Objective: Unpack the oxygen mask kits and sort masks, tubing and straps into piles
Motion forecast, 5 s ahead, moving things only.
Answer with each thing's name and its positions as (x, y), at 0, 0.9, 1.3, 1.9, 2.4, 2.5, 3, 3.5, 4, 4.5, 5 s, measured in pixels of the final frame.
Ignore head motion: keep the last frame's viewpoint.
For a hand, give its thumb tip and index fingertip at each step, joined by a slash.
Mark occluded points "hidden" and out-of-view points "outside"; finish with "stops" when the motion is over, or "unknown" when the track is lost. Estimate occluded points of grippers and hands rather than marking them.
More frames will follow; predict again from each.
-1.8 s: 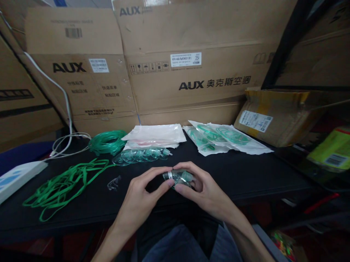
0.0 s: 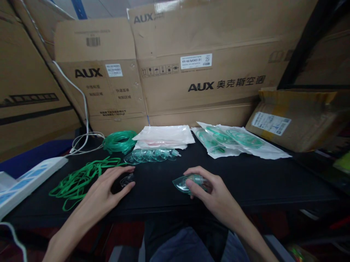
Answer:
clear green oxygen mask: (189, 183) (188, 177) (175, 146) (171, 153) (170, 153) (170, 153) (170, 152) (176, 154) stops
white and clear kit pouch: (254, 143) (254, 143) (254, 143) (254, 143) (254, 143) (254, 143) (254, 143) (254, 143) (254, 143) (241, 136) (174, 113)
clear green oxygen mask: (253, 143) (253, 143) (253, 143) (253, 143) (253, 143) (253, 143) (253, 143) (253, 143) (253, 143) (255, 138) (203, 114)
coil of green tubing: (242, 137) (242, 137) (242, 137) (242, 137) (242, 137) (242, 137) (242, 137) (242, 137) (242, 137) (239, 134) (187, 111)
left hand: (135, 183)/(134, 170) (131, 188)/(131, 174) (164, 147)/(166, 145) (165, 151)/(168, 148) (165, 151)/(167, 147) (165, 152)/(167, 148) (165, 151)/(167, 146) (162, 147)/(161, 151) (228, 158)/(218, 166) (236, 153)/(233, 165) (201, 116)/(209, 122)
right hand: (186, 181)/(183, 178) (186, 178)/(184, 172) (178, 152)/(177, 142) (172, 160)/(169, 146) (172, 157)/(167, 147) (172, 158)/(167, 147) (173, 156)/(170, 144) (202, 137)/(196, 138) (267, 144)/(265, 149) (271, 128)/(271, 126) (232, 113)/(228, 114)

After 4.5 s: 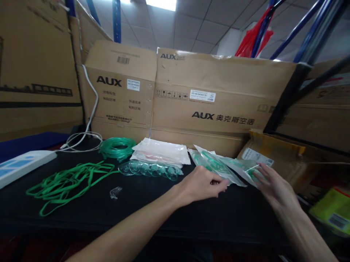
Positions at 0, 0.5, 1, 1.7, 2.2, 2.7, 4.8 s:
white and clear kit pouch: (236, 167) (196, 141) (198, 131) (204, 129) (204, 142) (170, 125) hidden
clear green oxygen mask: (246, 171) (207, 142) (201, 146) (208, 149) (208, 152) (208, 156) (218, 154)
coil of green tubing: (233, 164) (195, 137) (198, 134) (205, 135) (204, 144) (208, 147) (212, 141)
green elastic strap: hidden hidden (204, 138) (212, 139) (212, 146) (211, 146) (218, 140)
left hand: (230, 182)/(226, 194) (204, 143)/(208, 148) (193, 140)/(193, 148) (200, 144)/(198, 146) (194, 138)/(190, 151) (164, 132)/(169, 136) unknown
right hand: (259, 165)/(259, 163) (230, 146)/(227, 146) (207, 150)/(207, 150) (208, 148)/(206, 146) (205, 150)/(206, 146) (210, 152)/(212, 148) (217, 149)/(215, 143)

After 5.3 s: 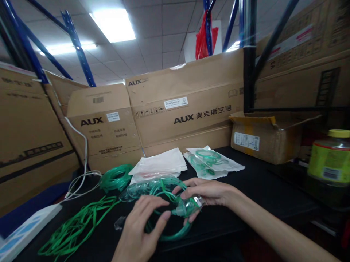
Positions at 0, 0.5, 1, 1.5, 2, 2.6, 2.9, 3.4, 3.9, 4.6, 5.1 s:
clear green oxygen mask: (189, 206) (189, 218) (185, 224) (187, 226) (187, 226) (188, 228) (192, 231) (209, 231) (217, 233) (231, 237) (222, 234)
coil of green tubing: (168, 213) (172, 223) (163, 214) (164, 218) (166, 220) (167, 220) (169, 223) (171, 228) (174, 231) (181, 225) (182, 222)
green elastic strap: (166, 191) (167, 202) (169, 198) (174, 202) (175, 203) (176, 206) (180, 208) (189, 226) (197, 230) (211, 238) (203, 238)
left hand: (166, 213)/(168, 207) (184, 238)/(182, 223) (175, 240)/(182, 226) (178, 234)/(180, 228) (175, 230)/(180, 228) (171, 230)/(177, 246) (175, 233)/(181, 248) (173, 230)/(180, 235) (182, 238)/(188, 229) (186, 211)/(192, 204) (180, 202)/(184, 203)
right hand: (180, 198)/(173, 195) (187, 206)/(184, 188) (192, 232)/(179, 226) (190, 237)/(180, 228) (187, 236)/(184, 230) (189, 241)/(179, 226) (193, 243)/(184, 233) (195, 224)/(203, 240) unknown

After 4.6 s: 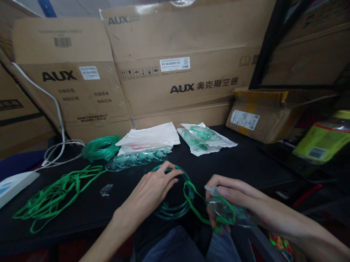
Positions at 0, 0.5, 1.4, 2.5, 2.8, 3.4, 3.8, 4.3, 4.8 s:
clear green oxygen mask: (227, 207) (217, 204) (219, 204) (195, 175) hidden hidden hidden hidden (209, 184)
coil of green tubing: (171, 192) (172, 190) (171, 201) (173, 207) (172, 203) (169, 205) (172, 209) (169, 197) (110, 134)
green elastic strap: (205, 207) (195, 207) (202, 210) (219, 212) (210, 215) (215, 213) (214, 217) (205, 213) (214, 205)
left hand: (177, 180)/(183, 175) (172, 173)/(176, 174) (169, 171)/(176, 173) (151, 182)/(157, 179) (146, 179)/(150, 171) (153, 180)/(147, 173) (153, 181)/(154, 180) (152, 173)/(157, 161) (83, 131)/(85, 122)
right hand: (214, 188)/(209, 202) (203, 183)/(201, 201) (212, 188)/(204, 202) (174, 176)/(181, 170) (179, 174)/(179, 172) (178, 178)/(180, 177) (178, 179)/(178, 176) (178, 167)/(181, 170) (190, 159)/(185, 159)

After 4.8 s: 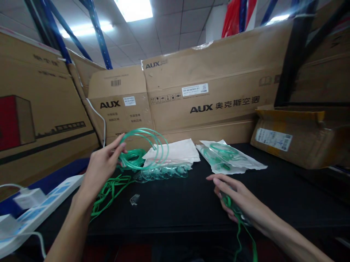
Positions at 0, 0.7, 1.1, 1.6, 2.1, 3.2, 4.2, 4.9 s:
clear green oxygen mask: (235, 207) (238, 210) (225, 193) (199, 181) (201, 185) (201, 187) (203, 182) (206, 183)
coil of green tubing: (143, 149) (133, 155) stops
green elastic strap: (242, 233) (242, 239) (222, 222) (194, 212) (196, 224) (201, 227) (201, 219) (199, 222)
left hand: (127, 146)/(127, 139) (125, 147)/(118, 154) (216, 201)/(212, 192) (201, 186)/(199, 178) (197, 182)/(196, 188) (203, 188)/(199, 196) (195, 182)/(195, 188) (200, 191)/(201, 201)
right hand: (213, 177)/(207, 177) (216, 179)/(211, 188) (221, 166)/(212, 174) (204, 168)/(195, 163) (197, 187)/(200, 171) (205, 187)/(202, 189) (211, 184)/(210, 184) (203, 189)/(214, 186)

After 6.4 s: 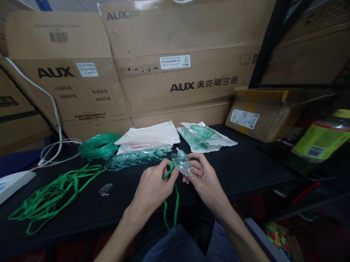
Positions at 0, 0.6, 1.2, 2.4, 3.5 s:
clear green oxygen mask: (183, 163) (181, 164) (184, 161) (182, 164) (173, 180)
green elastic strap: (171, 199) (172, 204) (132, 184) (79, 173) (69, 183)
left hand: (175, 169)/(173, 171) (175, 171)/(174, 180) (126, 156)/(124, 173) (89, 166)/(88, 163) (168, 168)/(169, 184)
right hand: (179, 168)/(186, 160) (179, 172)/(185, 160) (182, 167)/(191, 160) (181, 168)/(187, 162) (173, 183)/(173, 170)

